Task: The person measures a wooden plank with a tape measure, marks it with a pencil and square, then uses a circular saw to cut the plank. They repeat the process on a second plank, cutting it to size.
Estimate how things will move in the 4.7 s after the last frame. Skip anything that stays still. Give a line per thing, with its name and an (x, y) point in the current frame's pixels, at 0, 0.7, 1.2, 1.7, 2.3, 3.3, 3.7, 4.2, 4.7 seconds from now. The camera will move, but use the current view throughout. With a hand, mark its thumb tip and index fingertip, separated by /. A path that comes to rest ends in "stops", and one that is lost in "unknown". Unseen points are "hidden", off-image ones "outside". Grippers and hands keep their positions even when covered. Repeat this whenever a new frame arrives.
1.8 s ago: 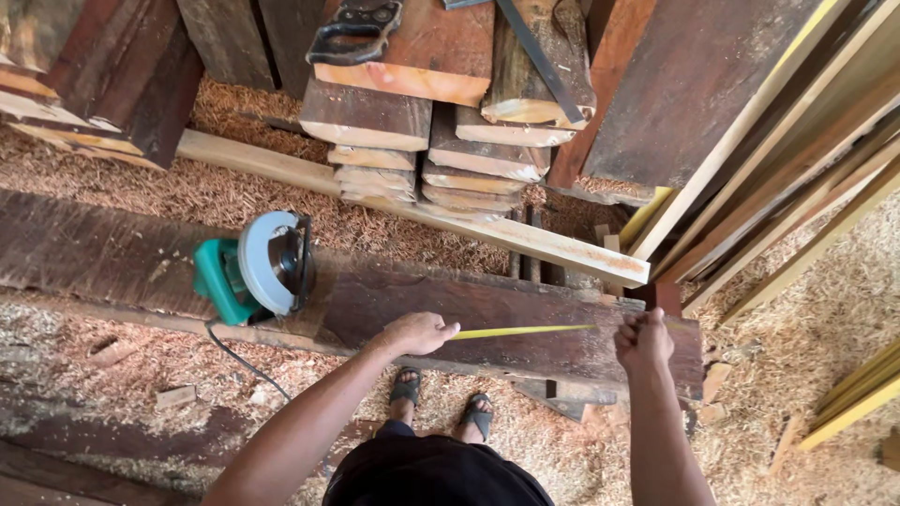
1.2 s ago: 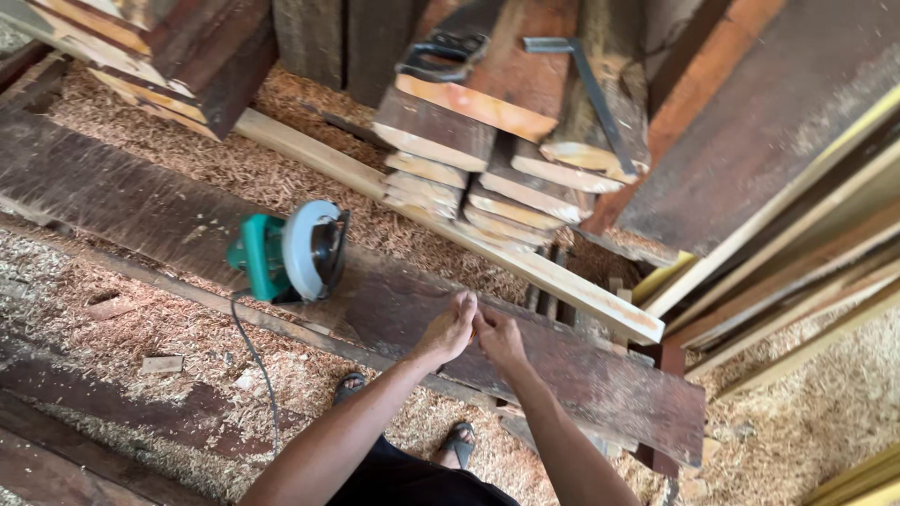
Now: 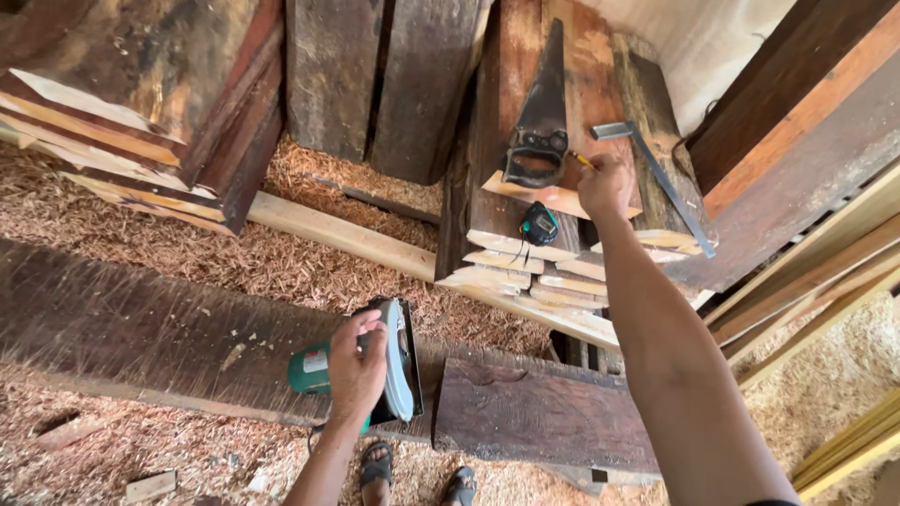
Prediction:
yellow pencil: (582, 160) (604, 150) (604, 150) (608, 142) (633, 179) (605, 342) (595, 398) (602, 419) (615, 425)
metal try square: (657, 171) (657, 171) (657, 171) (657, 171) (654, 155) (622, 271) (544, 399) (570, 425) (563, 425)
left hand: (382, 328)/(378, 315) (380, 323)/(376, 312) (477, 373)/(474, 364) (499, 383)/(493, 369) (532, 334)/(530, 324) (592, 308)/(583, 273) (534, 352)/(525, 342) (569, 401)/(556, 351) (566, 407)/(545, 354)
right hand: (579, 161)/(589, 144) (400, 379)/(396, 371) (545, 357)/(543, 354) (602, 150)/(613, 138) (636, 184)/(640, 177) (627, 283)/(621, 288) (582, 412)/(577, 406) (600, 433)/(595, 422) (601, 420)/(600, 420)

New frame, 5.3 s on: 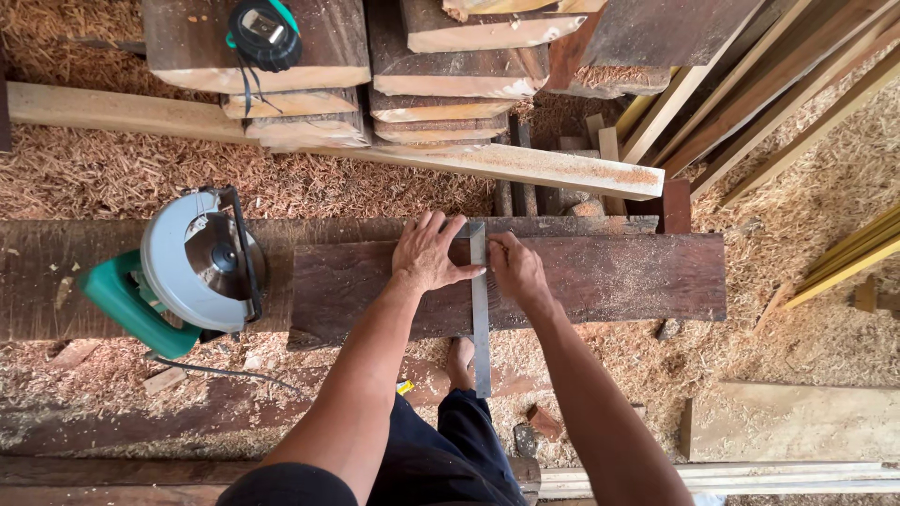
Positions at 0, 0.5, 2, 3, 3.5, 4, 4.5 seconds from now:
metal try square: (480, 295) (484, 293) outside outside stops
left hand: (486, 278)/(459, 216) (486, 275)/(465, 216) outside (162, 251)/(142, 261) (105, 284)/(63, 274) (70, 209)/(40, 194) (76, 178)/(40, 158)
right hand: (494, 241)/(490, 242) (513, 344)/(505, 343) outside (340, 247)/(338, 237) outside outside outside

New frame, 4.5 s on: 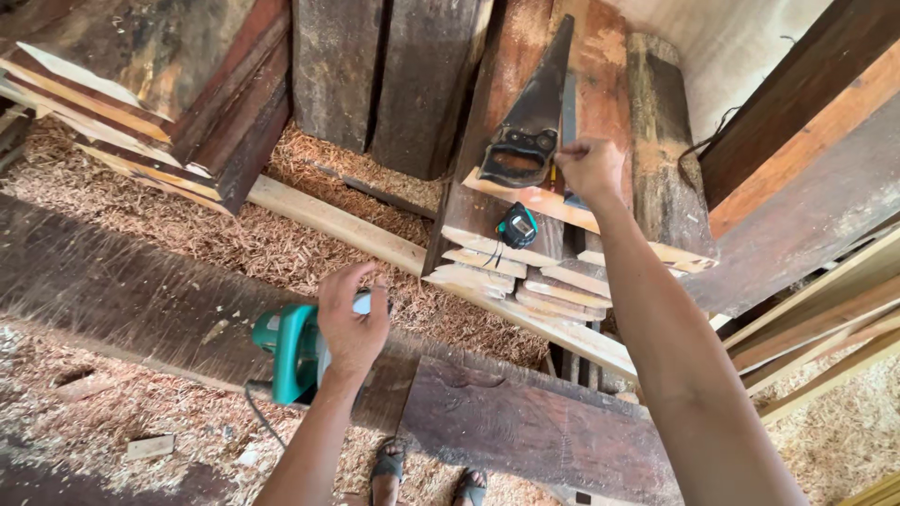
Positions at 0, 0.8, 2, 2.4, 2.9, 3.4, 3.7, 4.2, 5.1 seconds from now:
short dark reddish-brown plank: (577, 436) (577, 436) (568, 459) (562, 433) (732, 358) (741, 470) (671, 483) (668, 482) (686, 477)
left hand: (380, 283)/(370, 266) (511, 435)/(495, 367) (462, 458)/(470, 485) (463, 431)/(468, 440) (680, 430)/(646, 407) (719, 462)/(685, 414) (702, 489)/(661, 434) outside/(675, 433) (607, 454)/(600, 406)
right hand: (558, 152)/(567, 146) (509, 411)/(515, 377) (510, 438)/(513, 399) (534, 378)/(533, 381) (864, 353)/(809, 323) outside/(794, 489) outside outside (674, 455)/(670, 457)

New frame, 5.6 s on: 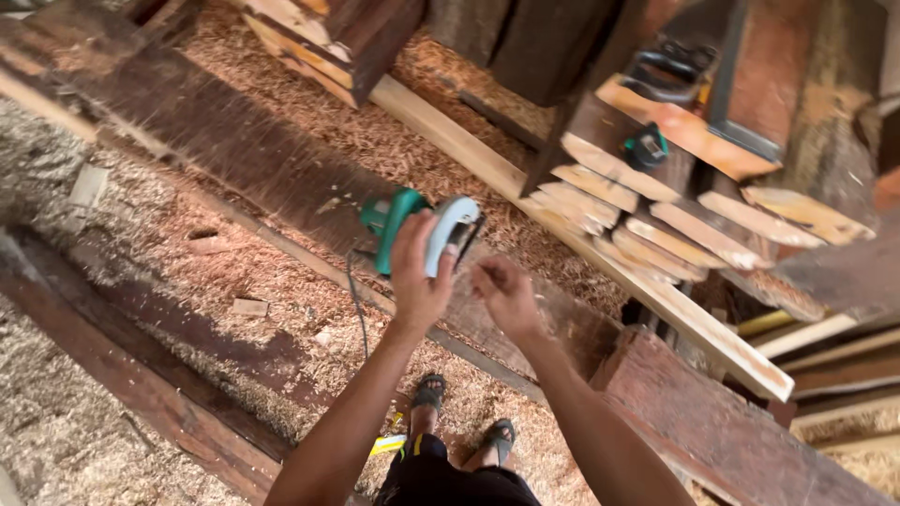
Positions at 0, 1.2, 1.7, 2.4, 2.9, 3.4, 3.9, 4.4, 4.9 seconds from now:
short dark reddish-brown plank: (745, 447) (745, 447) (745, 447) (747, 459) (735, 454) (723, 449) stops
green and grey circular saw: (419, 235) (579, 339) outside outside outside outside outside outside outside
left hand: (451, 246)/(434, 217) (475, 259)/(476, 231) (717, 417)/(716, 373) (697, 489)/(754, 448) (693, 479)/(745, 446) (721, 452)/(726, 400) (723, 452)/(727, 401) (714, 441)/(717, 389) (715, 443)/(718, 392)
right hand: (476, 273)/(474, 271) (572, 357)/(581, 325) outside outside outside outside outside outside outside

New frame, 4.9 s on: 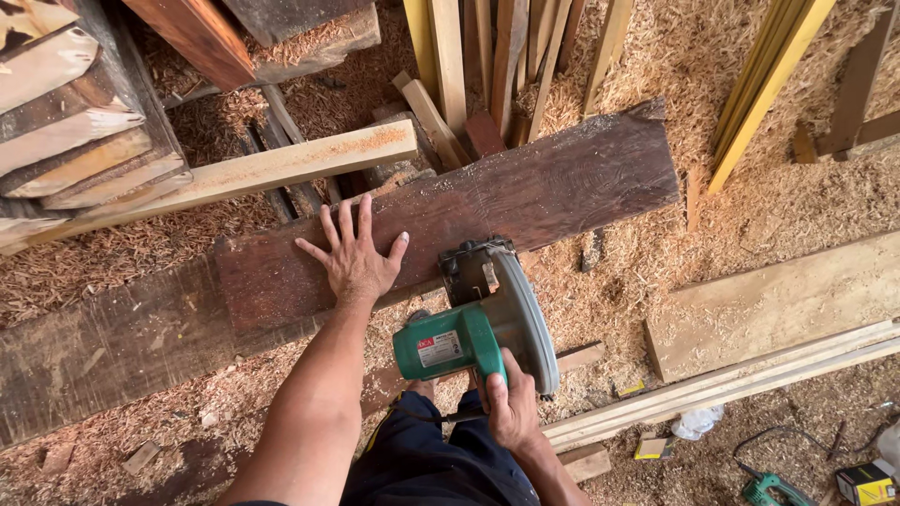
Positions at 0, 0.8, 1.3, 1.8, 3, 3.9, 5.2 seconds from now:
green and grey circular saw: (477, 327) (478, 322) (474, 316) (480, 320) (490, 315) (476, 306) (469, 294)
left hand: (406, 239)/(365, 195) (405, 239)/(365, 197) (404, 240)/(365, 196) (400, 237)/(360, 194) (377, 238)/(343, 192) (389, 239)/(350, 192) (409, 245)/(368, 197)
right hand: (493, 370)/(481, 374) (493, 364)/(479, 364) (489, 357)/(477, 361) (482, 350)/(473, 346) (445, 351)/(450, 348) (451, 349)/(455, 338) (481, 337)/(466, 335)

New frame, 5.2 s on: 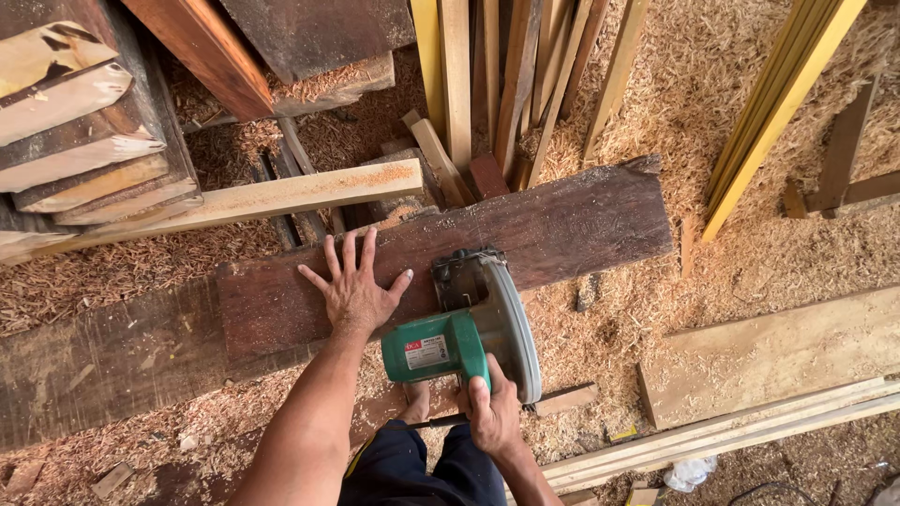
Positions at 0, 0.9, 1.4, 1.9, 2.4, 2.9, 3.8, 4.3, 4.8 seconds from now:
green and grey circular saw: (465, 330) (463, 318) (460, 311) (457, 305) (455, 297) (452, 285) (449, 272) (446, 256) (441, 240)
left hand: (409, 276)/(371, 228) (406, 277)/(372, 229) (396, 268)/(371, 231) (382, 282)/(357, 243) (378, 279)/(359, 242) (380, 282)/(360, 244) (381, 285)/(363, 246) (375, 279)/(365, 247) (376, 280)/(366, 247)
right hand: (476, 374)/(460, 371) (472, 358)/(459, 359) (473, 348)/(456, 345) (470, 343)/(458, 344) (469, 332)/(455, 337) (468, 321)/(452, 322) (465, 304)/(450, 302) (465, 282)/(448, 280) (460, 260)/(444, 258)

